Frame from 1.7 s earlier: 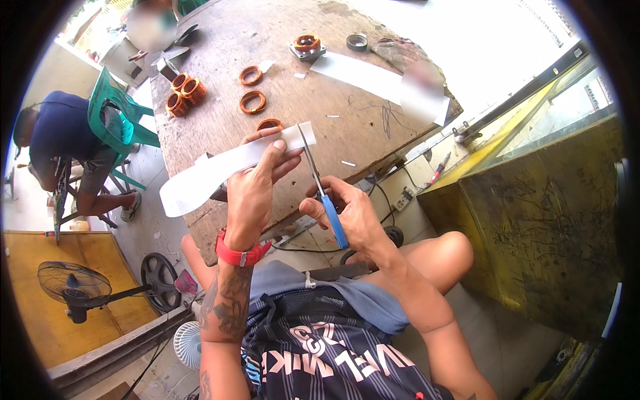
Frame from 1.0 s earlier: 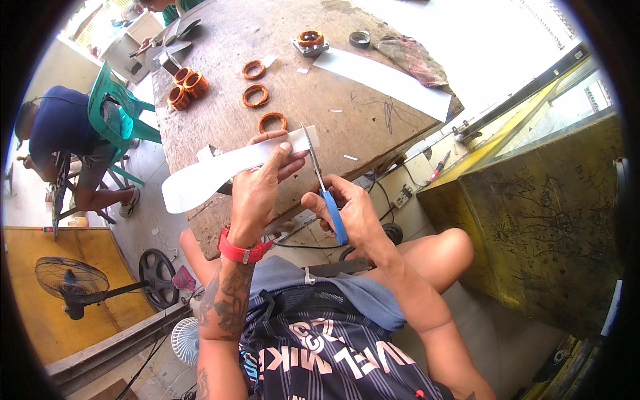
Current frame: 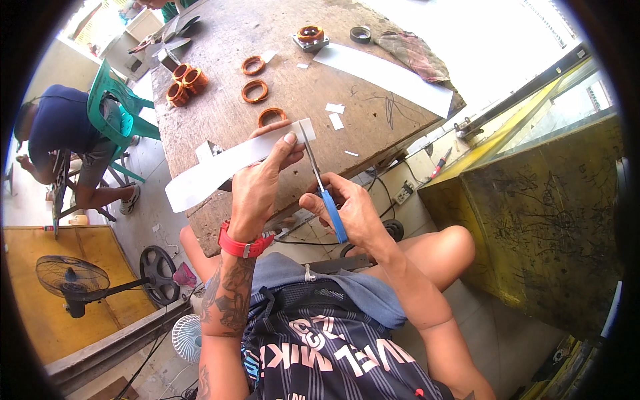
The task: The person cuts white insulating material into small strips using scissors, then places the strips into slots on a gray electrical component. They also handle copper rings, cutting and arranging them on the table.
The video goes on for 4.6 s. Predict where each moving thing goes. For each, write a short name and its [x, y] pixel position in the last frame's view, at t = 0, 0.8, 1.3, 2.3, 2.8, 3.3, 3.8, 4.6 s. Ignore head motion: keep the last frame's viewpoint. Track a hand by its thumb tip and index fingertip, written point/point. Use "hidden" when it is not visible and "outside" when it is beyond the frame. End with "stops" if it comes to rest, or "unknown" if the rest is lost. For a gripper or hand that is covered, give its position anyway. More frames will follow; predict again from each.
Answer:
blue-handled scissors: [324, 192] [353, 163] [343, 182] [326, 192] [326, 196] [325, 195] [353, 160] [330, 202]
long white insulation strip: [236, 160] [253, 192] [235, 179] [239, 163] [240, 162] [243, 163] [258, 189] [244, 159]
left hand: [288, 136]/[286, 124] [314, 183]/[310, 169] [275, 157]/[273, 147] [278, 144]/[280, 133] [285, 142]/[282, 129] [290, 145]/[288, 133] [312, 174]/[304, 162] [272, 144]/[273, 133]
right hand: [298, 199]/[312, 200] [327, 174]/[328, 159] [318, 195]/[327, 183] [302, 203]/[313, 197] [300, 209]/[313, 202] [302, 207]/[313, 202] [326, 170]/[328, 157] [305, 214]/[318, 205]

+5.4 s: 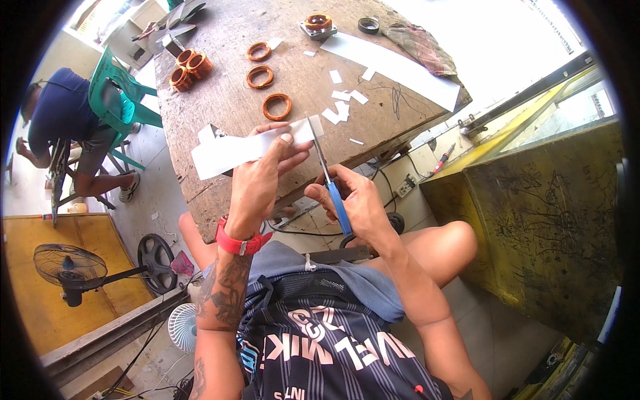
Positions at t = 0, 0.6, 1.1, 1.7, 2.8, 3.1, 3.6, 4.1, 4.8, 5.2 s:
blue-handled scissors: [330, 182] [329, 186] [329, 184] [355, 158] [329, 186] [333, 182] [328, 185] [330, 183] [414, 68] [414, 70]
long white insulation strip: [254, 147] [255, 146] [253, 151] [278, 169] [268, 145] [257, 138] [264, 140] [265, 141] [255, 30] [255, 26]
left hand: [283, 137]/[285, 126] [289, 134]/[288, 123] [291, 137]/[290, 128] [292, 164]/[291, 154] [283, 137]/[285, 127] [276, 127]/[277, 116] [289, 131]/[285, 118] [293, 133]/[292, 123] [234, 42]/[225, 38] [266, 115]/[260, 97]
right hand: [306, 192]/[316, 190] [305, 200]/[319, 191] [307, 193]/[313, 194] [328, 169]/[333, 153] [307, 195]/[315, 193] [308, 195]/[318, 191] [304, 198]/[315, 192] [306, 196]/[317, 194] [421, 81]/[424, 63] [375, 97]/[370, 85]

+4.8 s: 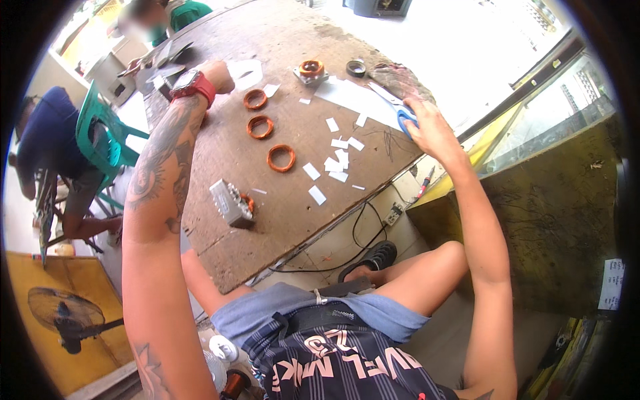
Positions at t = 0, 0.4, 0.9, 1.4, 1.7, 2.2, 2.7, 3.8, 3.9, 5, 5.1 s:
small white insulation piece: [317, 195] [317, 195] [324, 222] [293, 248] [280, 258] [279, 268] [277, 272] [272, 286] [272, 285] hidden hidden
small white insulation piece: [361, 120] [362, 120] [382, 157] hidden hidden hidden hidden hidden hidden hidden hidden
left hand: [227, 87]/[216, 82] [277, 169]/[269, 151] [322, 237]/[325, 225] [283, 256]/[283, 242] [276, 268]/[272, 247] [265, 273]/[269, 261] [265, 277]/[267, 265] [268, 294]/[261, 283] [268, 293]/[259, 282] [235, 236]/[224, 220] [251, 233]/[230, 215]
right hand: [406, 120]/[407, 101] [368, 141]/[362, 129] [396, 180]/[390, 163] [334, 239]/[332, 225] [284, 260]/[282, 250] [284, 280]/[278, 261] [283, 283]/[276, 266] [278, 291]/[275, 279] [277, 288]/[275, 277] [262, 193]/[262, 185] [255, 199]/[256, 191]

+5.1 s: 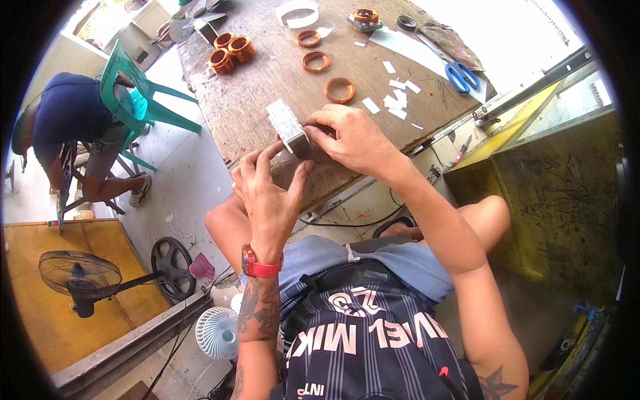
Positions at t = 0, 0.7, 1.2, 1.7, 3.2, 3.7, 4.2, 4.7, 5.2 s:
gray motor stator: [289, 127] [292, 136] [292, 139] [293, 141] [297, 136] [297, 136] [291, 136] [284, 143] [281, 144]
small white insulation piece: hidden [313, 136] [303, 145] hidden [255, 194] [297, 221] hidden hidden hidden
left hand: [301, 167]/[279, 147] [294, 178]/[274, 154] [279, 182]/[274, 158] [279, 186]/[273, 158] [254, 198]/[247, 181] [292, 234]/[289, 223] [271, 143]/[277, 127] [256, 145]/[262, 131] [248, 159]/[255, 143]
right hand: [311, 128]/[310, 122] [327, 139]/[334, 132] [318, 163]/[313, 147] [325, 171]/[312, 156] [314, 202]/[313, 171] [317, 236]/[308, 219] [315, 142]/[319, 133] [306, 146]/[310, 139] [303, 147]/[307, 136]

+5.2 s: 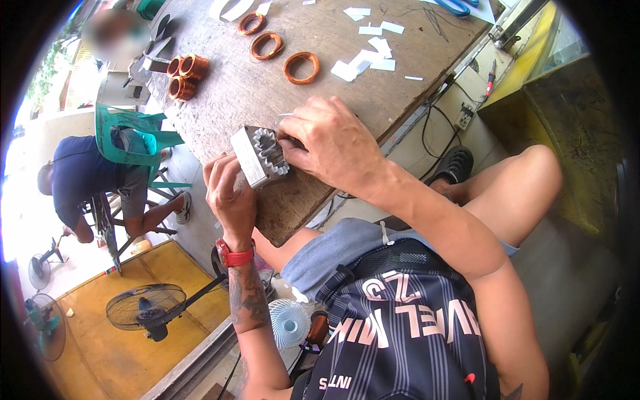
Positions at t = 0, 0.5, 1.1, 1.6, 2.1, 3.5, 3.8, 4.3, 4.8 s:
gray motor stator: [260, 156] [259, 156] [260, 155] [261, 151] [262, 150] [264, 142] [248, 143] [262, 156] [261, 161]
small white insulation piece: hidden hidden hidden [277, 138] [272, 134] hidden hidden [223, 143] hidden
left hand: [244, 173]/[242, 157] [229, 163]/[223, 146] [265, 157]/[254, 132] [267, 152]/[246, 126] [269, 151]/[250, 127] [263, 133]/[226, 114] [279, 141]/[215, 104] [212, 153]/[211, 135] [253, 175]/[250, 159]
right hand: [285, 148]/[287, 134] [284, 148]/[287, 134] [284, 149]/[286, 129] [295, 146]/[287, 127] [293, 143]/[284, 128] [271, 168]/[287, 129] [305, 177]/[312, 152] [354, 70]/[364, 51] [362, 71]/[368, 63]

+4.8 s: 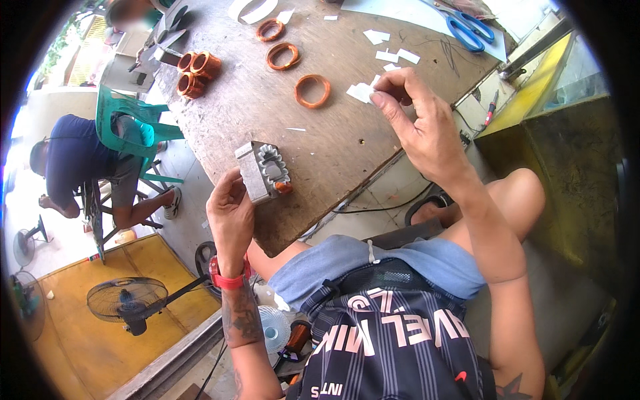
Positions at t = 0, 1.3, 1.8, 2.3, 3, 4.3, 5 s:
gray motor stator: [263, 171] [264, 170] [264, 170] [264, 166] [266, 165] [258, 211] [258, 211]
copper wire ring: [313, 91] [313, 91] [313, 91] [313, 91] [313, 91] [296, 113] [297, 139]
copper wire ring: [282, 56] [282, 56] [282, 56] [282, 56] [282, 56] [282, 56] [294, 75]
small white insulation piece: hidden [324, 216] [307, 231] [276, 211] [246, 191] hidden hidden
left hand: [252, 183]/[252, 166] [312, 227]/[305, 216] [302, 243]/[280, 229] [242, 177]/[241, 168] [251, 185]/[240, 165] [282, 123]/[276, 103] [278, 140]/[282, 125]
right hand: [376, 98]/[382, 90] [366, 105]/[359, 89] [334, 230]/[317, 202] [360, 145]/[356, 130] [353, 142]/[353, 128] [307, 106]/[294, 84] [305, 96]/[268, 75]

